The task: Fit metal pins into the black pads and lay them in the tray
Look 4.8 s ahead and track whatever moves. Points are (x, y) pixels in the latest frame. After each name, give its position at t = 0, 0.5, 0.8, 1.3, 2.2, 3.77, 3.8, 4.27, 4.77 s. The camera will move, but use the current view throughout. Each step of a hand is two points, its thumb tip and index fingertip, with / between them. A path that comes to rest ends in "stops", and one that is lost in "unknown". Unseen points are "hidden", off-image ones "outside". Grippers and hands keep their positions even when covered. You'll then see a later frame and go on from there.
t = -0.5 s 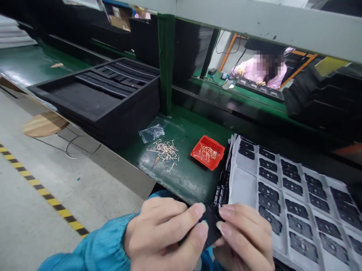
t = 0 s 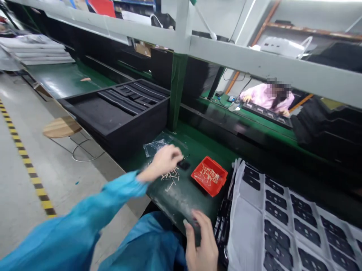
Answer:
black pad: (251, 181) (251, 181) (251, 181) (251, 181) (251, 181) (251, 181) (251, 181) (251, 181) (264, 195)
small metal pin: hidden hidden hidden hidden (191, 195) (207, 198) (207, 199) (212, 222) hidden
left hand: (191, 161)/(189, 163) (196, 155)/(197, 151) (188, 157)/(190, 153) (192, 176)/(192, 173) (195, 192)/(193, 195) (179, 190)/(180, 188) (176, 189)/(178, 190) (232, 171)/(235, 166) (281, 197)/(277, 197)
right hand: (190, 223)/(189, 213) (183, 204)/(179, 211) (182, 198)/(178, 205) (189, 195)/(187, 192) (193, 196)/(189, 196) (214, 198)/(206, 201) (214, 199)/(206, 203) (223, 219)/(211, 223) unknown

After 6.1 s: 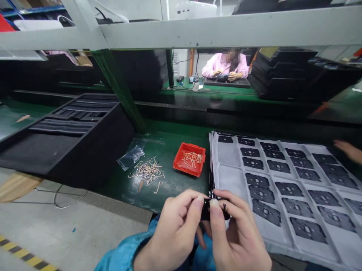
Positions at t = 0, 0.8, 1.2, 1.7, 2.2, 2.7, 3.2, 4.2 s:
black pad: (210, 210) (203, 216) (192, 221) (188, 263) (194, 264) hidden hidden hidden
left hand: (205, 196)/(214, 207) (190, 203)/(193, 222) (179, 213)/(185, 226) outside (169, 270)/outside (169, 138)/(168, 137) (157, 155)/(158, 151) (158, 163)/(162, 163)
right hand: (214, 206)/(212, 205) (211, 204)/(216, 194) (204, 220)/(197, 216) outside (195, 265)/outside (183, 215)/(181, 211) (168, 203)/(166, 209) (154, 170)/(154, 177)

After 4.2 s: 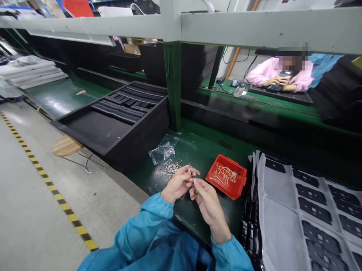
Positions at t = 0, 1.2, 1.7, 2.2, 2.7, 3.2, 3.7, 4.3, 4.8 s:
black pad: (275, 166) (275, 166) (275, 166) (275, 166) (275, 166) (275, 166) (275, 166) (281, 165) (251, 145)
small metal pin: (192, 179) (192, 182) (189, 182) (190, 182) (191, 181) (196, 186) (208, 188) (218, 217) (234, 222)
left hand: (193, 169)/(196, 170) (193, 184)/(194, 186) (191, 177)/(191, 176) (188, 173)/(191, 171) (188, 171)/(192, 171) (195, 181)/(197, 178) (195, 179)/(194, 154) (298, 164)/(294, 156) (277, 155)/(269, 153)
right hand: (194, 179)/(188, 183) (195, 182)/(193, 184) (193, 182)/(192, 185) (193, 185)/(192, 186) (194, 183)/(192, 183) (196, 187)/(193, 188) (216, 190)/(213, 185) (231, 214)/(221, 221) unknown

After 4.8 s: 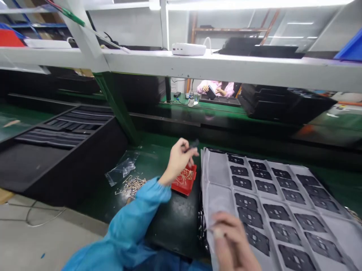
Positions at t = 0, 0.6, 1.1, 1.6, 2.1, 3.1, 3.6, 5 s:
black pad: (193, 145) (187, 211) (186, 222) (185, 232) (186, 242) outside outside hidden
small metal pin: (173, 215) (184, 212) (186, 222) hidden hidden hidden hidden hidden
left hand: (202, 149)/(200, 149) (186, 213)/(186, 222) (183, 229)/(190, 233) (174, 227)/(179, 248) (174, 236)/(185, 257) outside outside (142, 182)/(149, 183)

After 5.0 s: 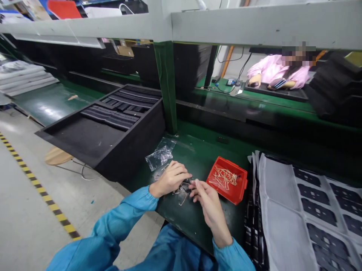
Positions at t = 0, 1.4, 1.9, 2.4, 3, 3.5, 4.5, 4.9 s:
black pad: outside outside outside (269, 207) (232, 236) (233, 249) (237, 264) (239, 267)
small metal pin: (189, 183) (194, 205) hidden hidden (257, 252) (254, 262) hidden hidden
left hand: (185, 175)/(192, 178) (191, 207)/(197, 160) outside (303, 221)/(300, 230) (262, 265)/(250, 254) outside (251, 269)/outside outside
right hand: (195, 180)/(190, 184) (198, 198)/(189, 208) unknown

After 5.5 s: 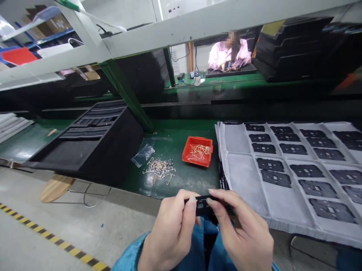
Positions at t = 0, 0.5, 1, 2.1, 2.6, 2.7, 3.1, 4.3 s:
black pad: (205, 205) (210, 212) (212, 237) (197, 221) (191, 216) (192, 214) (192, 210) (190, 204)
left hand: (193, 201)/(204, 205) (193, 216)/(206, 214) (190, 243)/(204, 248) (187, 213)/(195, 223) (179, 199)/(192, 211) (179, 196)/(192, 210) (185, 196)/(190, 207) (182, 202)/(188, 200)
right hand: (214, 201)/(208, 194) (222, 209)/(220, 218) (230, 246)/(226, 240) (201, 213)/(206, 222) (196, 205)/(200, 214) (196, 203)/(200, 213) (199, 201)/(202, 210) (203, 207)/(199, 211)

